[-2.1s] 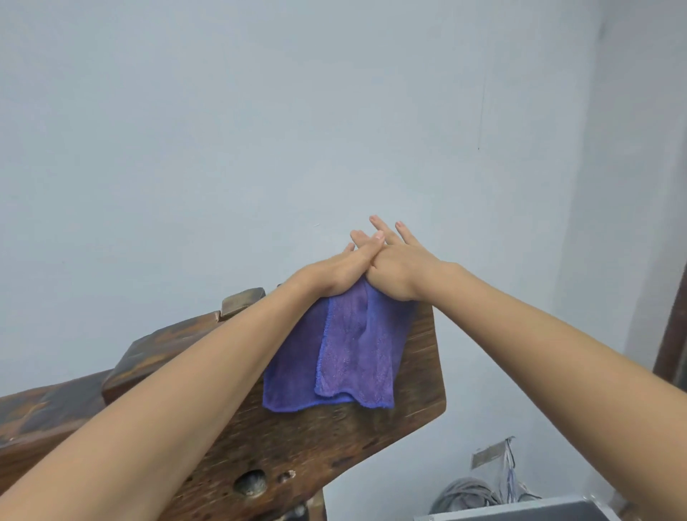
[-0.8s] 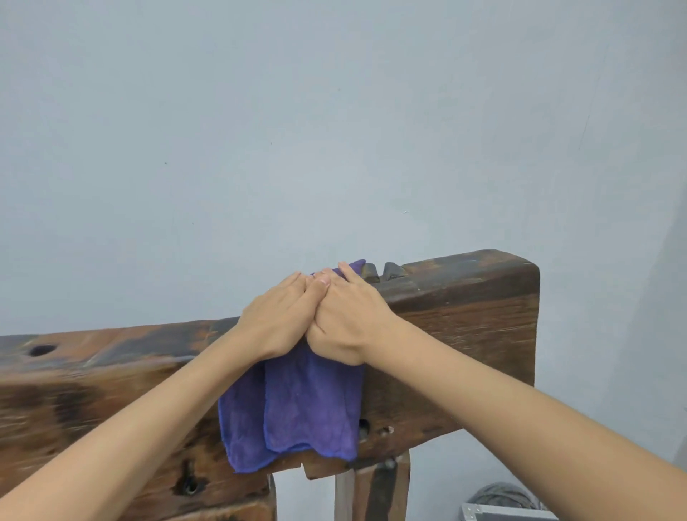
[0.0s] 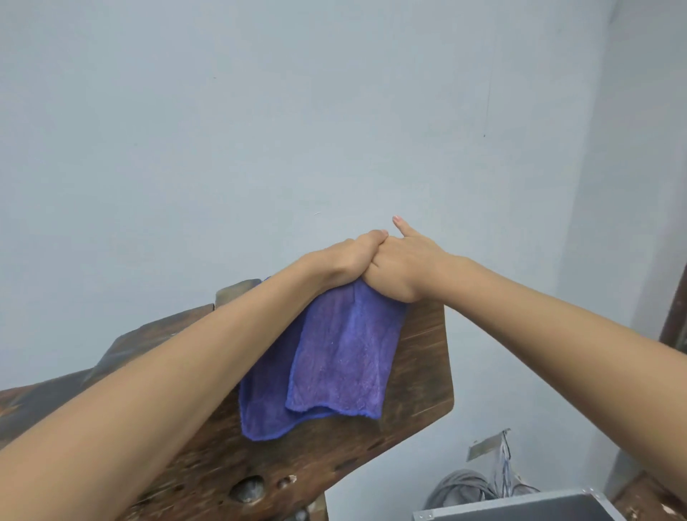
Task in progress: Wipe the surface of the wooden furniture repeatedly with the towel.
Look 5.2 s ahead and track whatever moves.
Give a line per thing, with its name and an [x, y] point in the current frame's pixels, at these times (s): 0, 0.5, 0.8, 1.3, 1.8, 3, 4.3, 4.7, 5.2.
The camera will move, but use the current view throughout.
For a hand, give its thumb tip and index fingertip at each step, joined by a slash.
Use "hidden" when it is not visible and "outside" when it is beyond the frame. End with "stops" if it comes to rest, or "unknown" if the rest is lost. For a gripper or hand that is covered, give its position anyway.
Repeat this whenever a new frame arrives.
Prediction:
purple towel: [331, 352] [375, 347] [361, 368] [336, 376] [357, 354] [385, 308] [212, 375] [186, 391] [121, 426]
left hand: [382, 232]/[391, 252] [461, 256]/[448, 285] [421, 271]/[424, 247] [330, 330]/[350, 276] [290, 291]/[328, 285] [390, 240]/[385, 258] [167, 314]/[178, 294] [128, 401]/[133, 319] [64, 488]/[90, 351]
right hand: [364, 257]/[344, 245] [437, 265]/[424, 265] [428, 287]/[425, 249] [384, 338]/[412, 280] [421, 315]/[401, 282] [379, 245]/[369, 252] [166, 317]/[172, 300] [104, 335]/[122, 326] [62, 362]/[104, 334]

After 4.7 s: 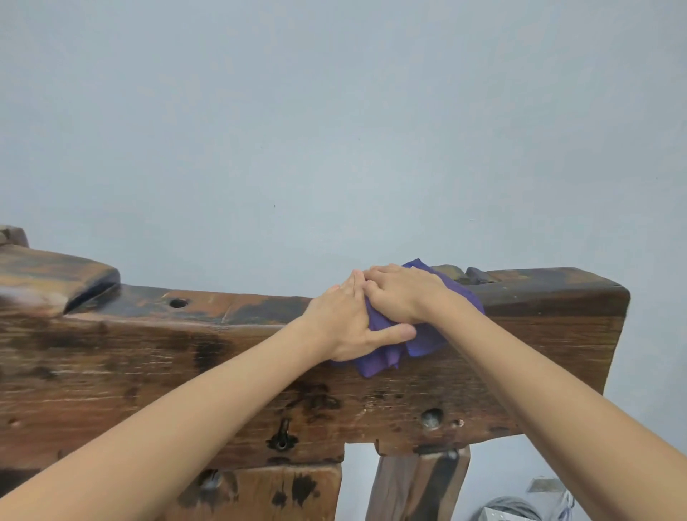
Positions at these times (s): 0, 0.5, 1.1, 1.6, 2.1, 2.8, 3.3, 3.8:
purple towel: [419, 333] [370, 343] [319, 348] [257, 346] [199, 344] [80, 327] [23, 314] outside
left hand: [413, 326]/[377, 273] [360, 368]/[347, 287] [295, 368]/[296, 287] [223, 371]/[235, 281] [125, 342]/[173, 278] [8, 296]/[70, 241] outside/[9, 218] outside
right hand: [369, 279]/[359, 275] [337, 289]/[342, 278] [285, 287]/[289, 284] [225, 279]/[236, 280] [167, 287]/[184, 286] [69, 254]/[82, 253] outside/[27, 217] outside

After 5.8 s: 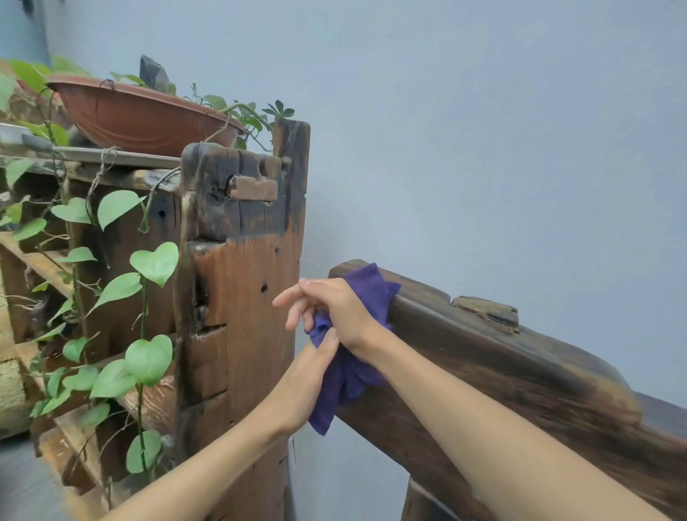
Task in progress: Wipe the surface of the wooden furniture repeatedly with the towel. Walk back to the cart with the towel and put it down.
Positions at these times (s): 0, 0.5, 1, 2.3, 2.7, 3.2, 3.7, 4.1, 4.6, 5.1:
purple towel: [349, 360] [450, 486] outside hidden hidden hidden hidden hidden hidden hidden
right hand: [303, 281]/[280, 308] [426, 403]/[404, 357] outside unknown

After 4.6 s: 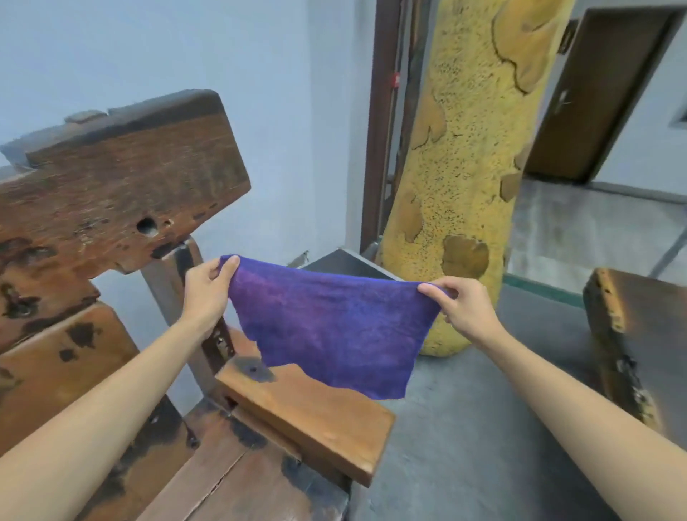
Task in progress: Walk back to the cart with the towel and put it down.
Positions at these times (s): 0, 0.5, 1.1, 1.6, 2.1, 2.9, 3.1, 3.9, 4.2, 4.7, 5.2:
purple towel: [335, 322] [494, 313] [596, 266] [607, 227] [615, 199] [618, 178] [621, 172] outside outside outside outside
left hand: [234, 259]/[245, 268] [431, 232]/[439, 240] [555, 196]/[553, 209] [574, 176]/[566, 188] [580, 159]/[577, 167] [586, 153]/[585, 157] [596, 146]/[594, 152] [683, 150]/[681, 154] outside outside outside
right hand: [422, 286]/[422, 296] [600, 283]/[589, 291] outside/[681, 252] outside/[682, 209] outside/[683, 187] [673, 169]/[671, 173] [677, 163]/[676, 167] outside outside outside outside

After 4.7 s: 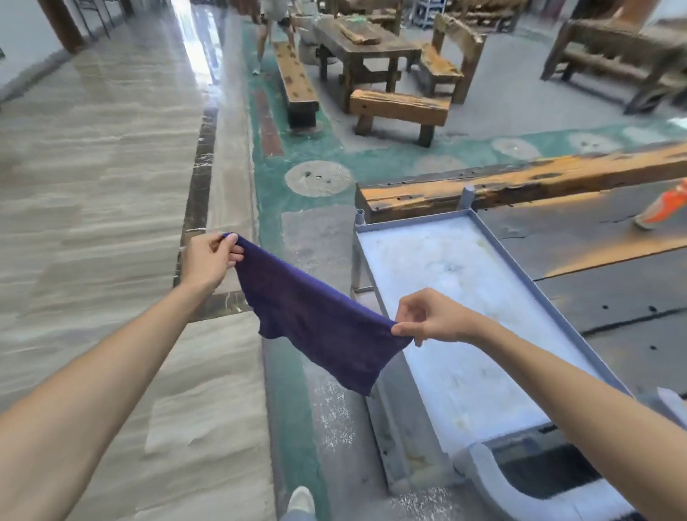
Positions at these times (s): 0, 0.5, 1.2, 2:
purple towel: [318, 317] [381, 289] [435, 302] [428, 310]
left hand: [230, 238]/[237, 245] [341, 198]/[343, 206] [448, 230]/[440, 235] [454, 253]/[457, 247]
right hand: [394, 329]/[405, 331] [444, 340]/[462, 339] [508, 351]/[515, 359] [517, 368]/[525, 370]

